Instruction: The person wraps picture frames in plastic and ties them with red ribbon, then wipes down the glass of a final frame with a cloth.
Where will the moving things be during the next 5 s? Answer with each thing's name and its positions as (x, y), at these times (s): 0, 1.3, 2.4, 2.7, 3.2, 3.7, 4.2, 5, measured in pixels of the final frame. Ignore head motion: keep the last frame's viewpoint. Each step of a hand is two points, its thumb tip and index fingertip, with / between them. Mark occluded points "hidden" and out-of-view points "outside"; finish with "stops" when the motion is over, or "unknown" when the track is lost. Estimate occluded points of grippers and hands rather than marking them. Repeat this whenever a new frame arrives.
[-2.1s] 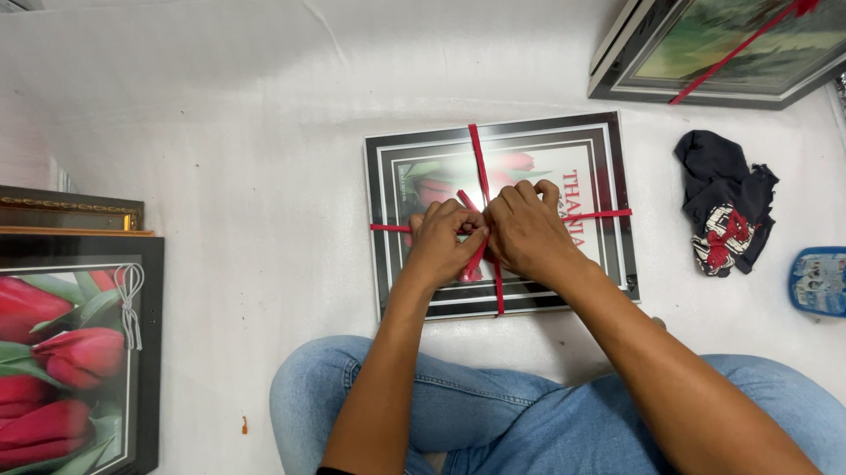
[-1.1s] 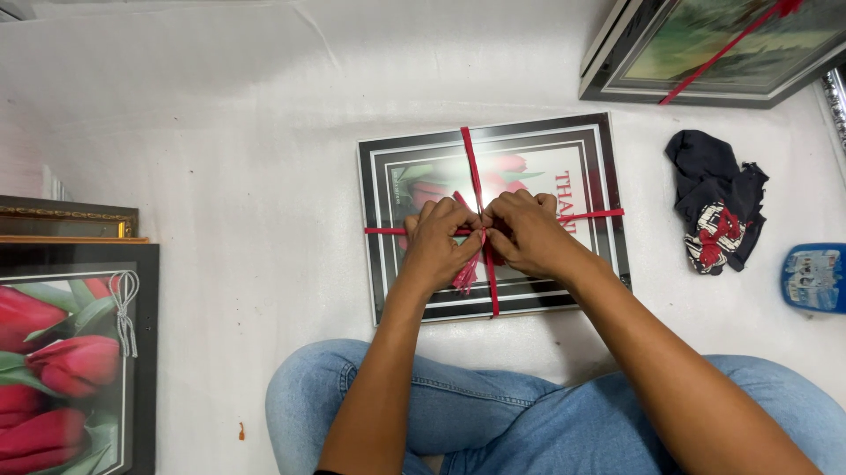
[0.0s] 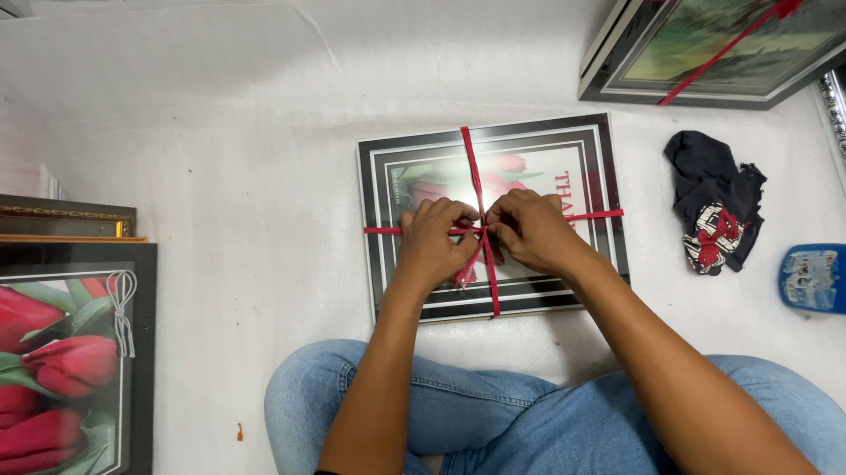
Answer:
left hand: (473, 239)/(475, 222) (473, 238)/(463, 253) (482, 231)/(477, 221) (446, 200)/(450, 198) (444, 194)/(451, 188) (440, 196)/(445, 194) (483, 241)/(479, 228) (475, 238)/(477, 221)
right hand: (495, 229)/(496, 225) (499, 230)/(499, 237) (491, 226)/(489, 233) (491, 230)/(492, 235) (485, 241)/(494, 219) (510, 243)/(512, 243) (513, 242)/(512, 227) (499, 231)/(483, 222)

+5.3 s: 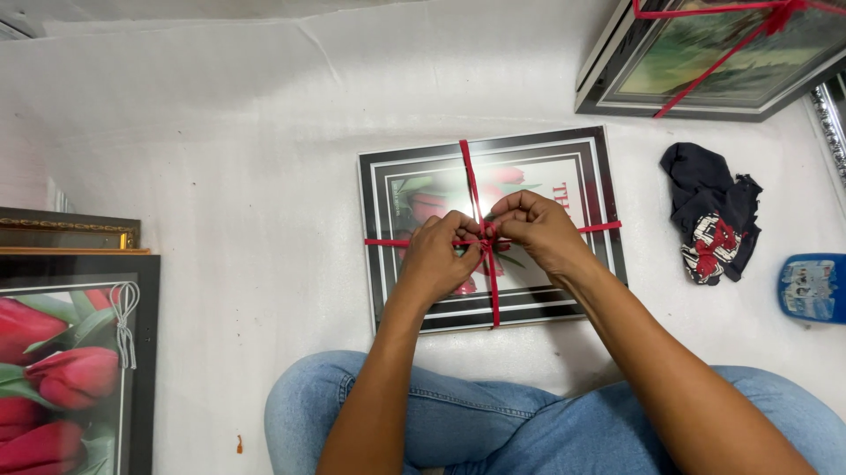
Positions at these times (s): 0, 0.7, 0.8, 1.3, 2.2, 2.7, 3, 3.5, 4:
red ribbon: (485, 237) (485, 239) (486, 240) (492, 197) (519, 103) stops
left hand: (475, 254)/(474, 237) (482, 243)/(478, 237) (483, 241)/(478, 237) (364, 190)/(350, 181) (224, 208)/(227, 220) (374, 203)/(348, 191) (382, 205)/(362, 197) (382, 208)/(360, 196) (386, 214)/(362, 200)
right hand: (500, 231)/(495, 209) (512, 244)/(496, 224) (507, 247)/(494, 235) (502, 225)/(496, 220) (590, 165)/(627, 100) (592, 182)/(596, 165) (596, 177)/(612, 151) (576, 172)/(628, 134) (573, 143)/(601, 111)

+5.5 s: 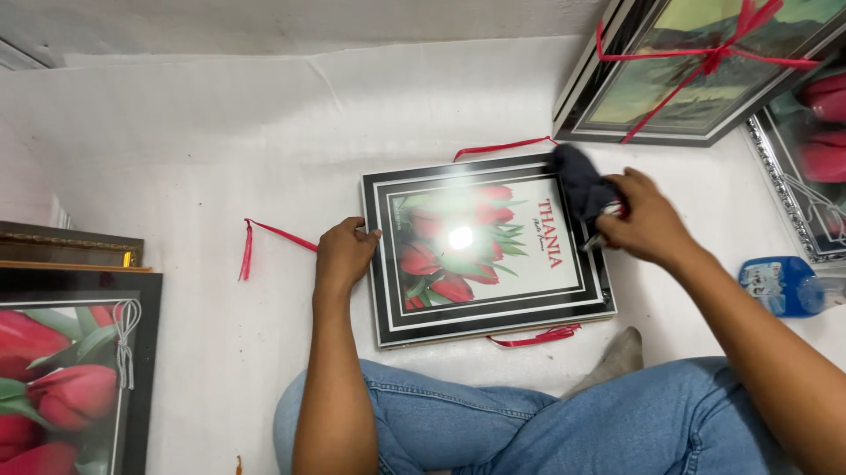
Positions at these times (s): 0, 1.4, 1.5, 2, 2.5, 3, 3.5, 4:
dark cloth with red and white print: (586, 189) (487, 267) (420, 294) (520, 236) (409, 237) (568, 163) (441, 185) (463, 247)
right hand: (601, 221)/(605, 178) (472, 294)/(477, 257) (412, 327)/(404, 291) (528, 272)/(527, 235) (397, 273)/(390, 238) (547, 188)/(560, 160) (439, 215)/(429, 184) (446, 286)/(438, 250)

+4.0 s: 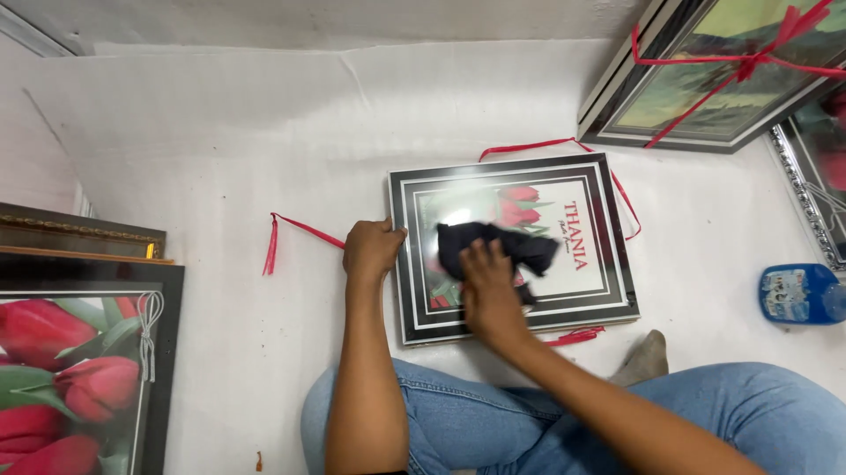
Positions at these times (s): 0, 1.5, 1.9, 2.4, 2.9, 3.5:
dark cloth with red and white print: (490, 252) (437, 293) (586, 249) (497, 215) (491, 193) (602, 174)
left hand: (400, 233)/(392, 223) (414, 222)/(399, 232) (414, 226)/(398, 221) (407, 224)/(398, 223) (407, 223)/(400, 221) (398, 218)/(405, 234)
right hand: (470, 291)/(463, 254) (430, 344)/(402, 313) (567, 279)/(579, 245) (487, 241)/(479, 207) (462, 222)/(460, 190) (575, 191)/(588, 162)

